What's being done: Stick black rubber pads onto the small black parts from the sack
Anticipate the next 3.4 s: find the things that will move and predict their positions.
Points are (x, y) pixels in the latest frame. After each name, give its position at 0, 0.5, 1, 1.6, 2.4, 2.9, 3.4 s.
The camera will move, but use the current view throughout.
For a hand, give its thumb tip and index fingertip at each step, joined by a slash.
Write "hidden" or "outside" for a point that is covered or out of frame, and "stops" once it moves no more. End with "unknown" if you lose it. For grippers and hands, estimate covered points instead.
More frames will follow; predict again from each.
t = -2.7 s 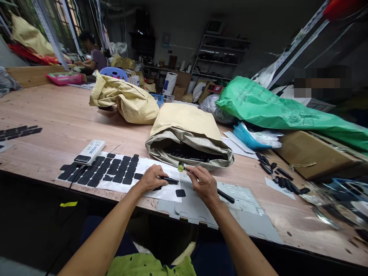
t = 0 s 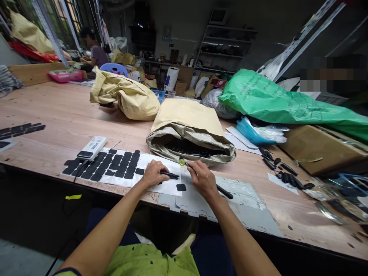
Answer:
small mallet with yellow-green head and black handle: (220, 189) (209, 202) (217, 205) (213, 179) stops
right hand: (188, 167)/(184, 163) (177, 177)/(171, 171) (184, 175)/(179, 169) (187, 163)/(185, 158) stops

